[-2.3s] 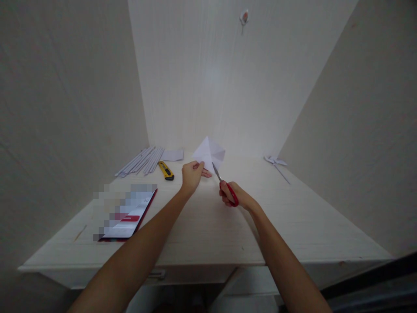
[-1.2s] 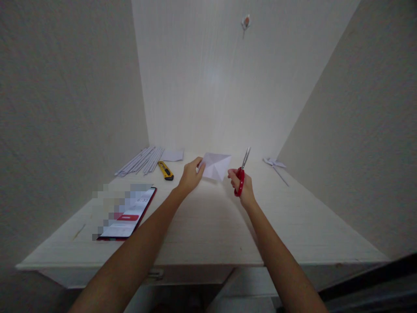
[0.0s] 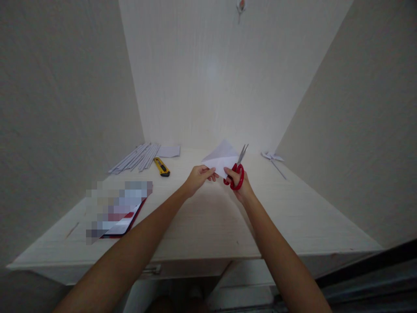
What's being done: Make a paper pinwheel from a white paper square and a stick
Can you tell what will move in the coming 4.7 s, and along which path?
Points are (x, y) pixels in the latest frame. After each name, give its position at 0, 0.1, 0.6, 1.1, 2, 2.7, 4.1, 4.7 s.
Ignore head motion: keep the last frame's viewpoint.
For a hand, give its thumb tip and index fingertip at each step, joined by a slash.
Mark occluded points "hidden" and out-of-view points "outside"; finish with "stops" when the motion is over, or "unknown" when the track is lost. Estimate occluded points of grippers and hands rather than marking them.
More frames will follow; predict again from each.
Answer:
white paper square: (222, 158) (221, 160) (201, 151) (204, 141) (210, 148) stops
red-handled scissors: (237, 168) (236, 168) (235, 170) (222, 176) (218, 178) stops
left hand: (217, 169)/(217, 175) (215, 167)/(214, 175) (198, 159)/(198, 167) (200, 152)/(202, 161) (205, 155)/(204, 167) stops
right hand: (225, 167)/(229, 172) (223, 168)/(227, 173) (228, 164)/(225, 172) (222, 170)/(211, 184) (222, 170)/(208, 190) (222, 171)/(208, 190) (221, 170)/(216, 190) (220, 170)/(217, 190)

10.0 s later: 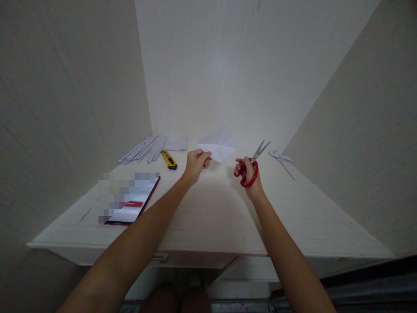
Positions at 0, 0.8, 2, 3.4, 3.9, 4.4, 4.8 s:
white paper square: (218, 146) (227, 156) (236, 153) (208, 140) (216, 139) stops
red-handled scissors: (252, 163) (259, 164) (250, 167) (230, 173) (225, 176) stops
left hand: (212, 153)/(206, 160) (218, 161)/(212, 167) (221, 157)/(228, 163) (209, 149)/(208, 161) (213, 150)/(211, 162) stops
right hand: (246, 155)/(237, 161) (245, 159)/(245, 163) (236, 164)/(240, 169) (230, 165)/(218, 179) (226, 169)/(212, 185) stops

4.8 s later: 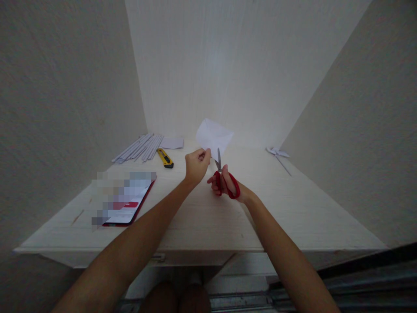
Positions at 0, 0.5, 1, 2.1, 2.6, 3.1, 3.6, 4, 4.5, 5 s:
right hand: (225, 165)/(208, 184) (225, 165)/(208, 183) (225, 165)/(209, 184) (224, 165)/(218, 185) (223, 165)/(219, 184) (220, 165)/(221, 184) (220, 165)/(222, 184) (220, 168)/(221, 187) (221, 167)/(221, 188) (219, 167)/(223, 189)

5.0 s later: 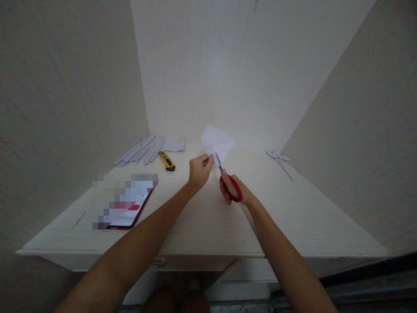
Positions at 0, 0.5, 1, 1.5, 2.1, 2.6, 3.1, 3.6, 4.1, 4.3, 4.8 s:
white paper square: (217, 143) (217, 143) (216, 144) (208, 143) (203, 142) (218, 172) (208, 172) (215, 179) stops
red-handled scissors: (225, 178) (225, 178) (225, 178) (226, 178) (239, 175) (241, 178) (238, 173) (246, 180) stops
left hand: (213, 155)/(211, 167) (213, 156)/(211, 167) (213, 156)/(212, 168) (206, 152)/(205, 165) (203, 153)/(202, 160) (210, 171)/(209, 173) (201, 169)/(206, 164) (210, 180)/(215, 179) (212, 181)/(213, 180) (212, 182)/(214, 182) (213, 180)/(216, 183)
right hand: (221, 170)/(224, 193) (222, 171)/(225, 194) (222, 171)/(225, 193) (223, 172)/(223, 190) (241, 180)/(243, 178) (241, 180)/(246, 180) (239, 175)/(234, 168) (223, 185)/(216, 182) (221, 186)/(217, 186) (222, 185)/(218, 187) (221, 183)/(222, 181)

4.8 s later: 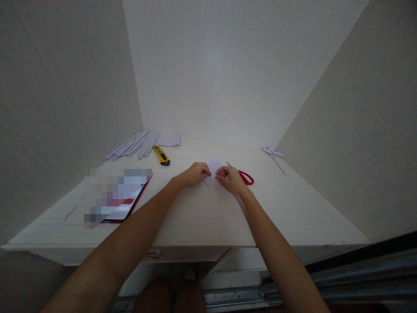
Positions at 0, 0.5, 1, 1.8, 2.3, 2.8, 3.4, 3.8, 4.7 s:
white paper square: (213, 171) (213, 171) (213, 171) (214, 174) (214, 178) stops
left hand: (208, 174)/(212, 178) (207, 174)/(210, 176) (207, 175)/(210, 177) (208, 178)/(209, 179) (209, 182)/(213, 179) stops
right hand: (216, 177)/(217, 175) (217, 177)/(215, 177) (217, 178)/(214, 179) (218, 180)/(216, 181) (218, 186)/(218, 189) (220, 183)/(225, 186) (218, 182)/(218, 184) (218, 183)/(219, 186) (219, 183)/(221, 186)

